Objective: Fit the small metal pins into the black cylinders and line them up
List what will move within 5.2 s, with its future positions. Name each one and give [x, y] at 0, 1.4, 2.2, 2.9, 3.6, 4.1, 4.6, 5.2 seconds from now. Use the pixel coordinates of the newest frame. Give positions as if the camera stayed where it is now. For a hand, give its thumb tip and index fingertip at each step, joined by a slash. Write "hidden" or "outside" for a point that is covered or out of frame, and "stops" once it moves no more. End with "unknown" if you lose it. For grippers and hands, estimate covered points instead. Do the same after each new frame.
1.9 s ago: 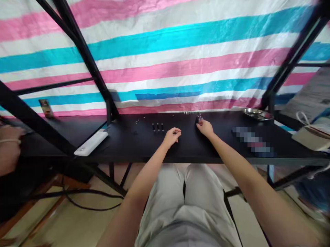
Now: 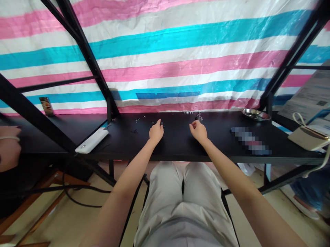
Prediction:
small black cylinder with metal tip: [161, 124] [182, 130] [181, 129] [184, 127] [194, 126] [198, 124] stops
left hand: [163, 127]/[161, 120] [180, 130]/[179, 129] [177, 127]/[177, 132] [174, 129]/[174, 129] [180, 134]/[179, 131] stops
right hand: [191, 126]/[192, 126] [187, 128]/[186, 132] [186, 129]/[185, 130] [188, 129]/[186, 128] [193, 127]/[193, 128] [196, 126]/[197, 126] [199, 128]/[200, 129] [198, 129]/[202, 128]

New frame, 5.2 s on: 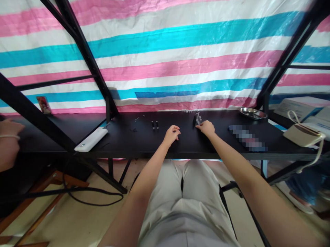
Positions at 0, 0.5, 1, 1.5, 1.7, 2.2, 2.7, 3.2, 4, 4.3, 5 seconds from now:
small black cylinder with metal tip: [157, 125] [157, 125] [159, 122] [165, 123] [167, 124] [178, 127] [184, 124] [179, 128] [192, 124] [197, 123] [197, 124]
left hand: [179, 133]/[178, 130] [179, 133]/[179, 130] [160, 123]/[159, 117] [158, 125]/[159, 123] [164, 124]/[165, 123] [176, 128]/[176, 127] [173, 128]/[173, 127] [178, 129]/[177, 128] stops
right hand: [197, 127]/[200, 126] [197, 128]/[198, 130] [183, 129]/[183, 130] [182, 130]/[181, 131] [183, 129]/[181, 128] [183, 127]/[182, 128] [190, 124]/[187, 125] [182, 130]/[180, 130] [190, 126]/[190, 127] [195, 126]/[195, 127] [194, 127]/[195, 127]

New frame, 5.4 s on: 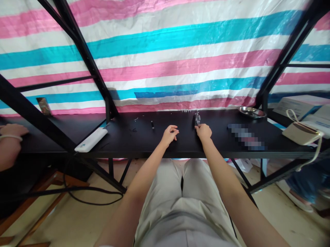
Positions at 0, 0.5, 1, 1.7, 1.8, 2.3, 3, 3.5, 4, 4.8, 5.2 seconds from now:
small black cylinder with metal tip: [153, 125] [153, 125] [153, 125] [157, 125] [161, 125] [179, 130] stops
left hand: [178, 131]/[177, 128] [178, 131]/[177, 129] [159, 127]/[155, 122] [159, 121]/[157, 124] [164, 121]/[162, 125] [180, 132]/[178, 134] [175, 129]/[175, 129] [174, 126]/[173, 131] [174, 128]/[173, 129] [176, 131]/[176, 130] [178, 133]/[177, 130]
right hand: [196, 127]/[197, 129] [196, 127]/[199, 129] [201, 124]/[203, 122] [196, 124]/[196, 122] [193, 125]/[193, 123] [182, 130]/[180, 128] [181, 130]/[180, 130] [182, 130]/[180, 128] [182, 132]/[180, 130] stops

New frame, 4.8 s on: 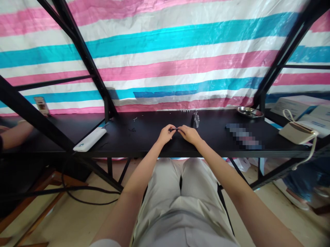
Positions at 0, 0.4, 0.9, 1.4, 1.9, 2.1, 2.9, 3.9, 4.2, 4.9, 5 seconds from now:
small black cylinder with metal tip: [175, 129] [176, 130] [178, 131] [194, 125] [195, 126] [196, 126] [195, 126] [196, 126] [195, 126] [189, 124] [188, 124]
left hand: [175, 131]/[175, 129] [176, 133]/[176, 130] [176, 132]/[177, 131] [175, 131]/[175, 133] [175, 132]/[175, 133] [175, 132]/[175, 133] [176, 133]/[176, 134] [191, 127]/[195, 121] [191, 128]/[193, 124] [188, 125]/[189, 124] [186, 124]/[186, 122]
right hand: [180, 131]/[178, 129] [179, 132]/[177, 130] [179, 133]/[178, 132] [193, 127]/[193, 128] [193, 128]/[194, 129] [194, 128]/[197, 130] [194, 128]/[197, 129] [195, 128]/[197, 128] [195, 128]/[197, 129] [195, 128]/[196, 129] [193, 128]/[194, 129]

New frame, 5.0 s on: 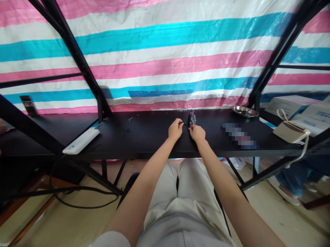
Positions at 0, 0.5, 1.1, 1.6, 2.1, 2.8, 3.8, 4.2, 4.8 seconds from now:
small black cylinder with metal tip: [184, 124] [183, 124] [184, 123] [184, 124] [182, 122] [152, 121] [145, 124] stops
left hand: [182, 124]/[182, 123] [180, 123]/[180, 121] [182, 124]/[185, 121] [182, 125]/[185, 118] [183, 124]/[182, 121] [156, 125]/[155, 125] [149, 130]/[146, 129] [151, 132]/[147, 131] [187, 131]/[188, 122]
right hand: [190, 129]/[191, 129] [186, 129]/[187, 129] [184, 126]/[185, 126] [185, 125]/[186, 125] [184, 126]/[184, 126] [183, 129]/[181, 125] [195, 128]/[198, 126] [194, 128]/[196, 127] [195, 127]/[194, 128]

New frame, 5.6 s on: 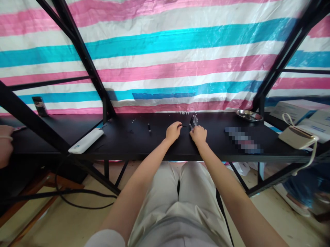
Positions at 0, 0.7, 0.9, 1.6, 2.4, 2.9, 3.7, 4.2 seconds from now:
small black cylinder with metal tip: [185, 126] [181, 129] [181, 129] [177, 128] [153, 127] stops
left hand: [181, 127]/[182, 125] [178, 129]/[181, 127] [178, 130]/[180, 127] [178, 131]/[177, 131] [155, 130]/[154, 131] [154, 130]/[153, 131] [180, 131]/[181, 128] [190, 128]/[192, 122]
right hand: [193, 131]/[194, 131] [185, 132]/[186, 132] [183, 132]/[184, 132] [180, 135]/[178, 132] [180, 136]/[176, 132] [186, 131]/[183, 131] [195, 132]/[193, 132] [196, 131]/[195, 131]

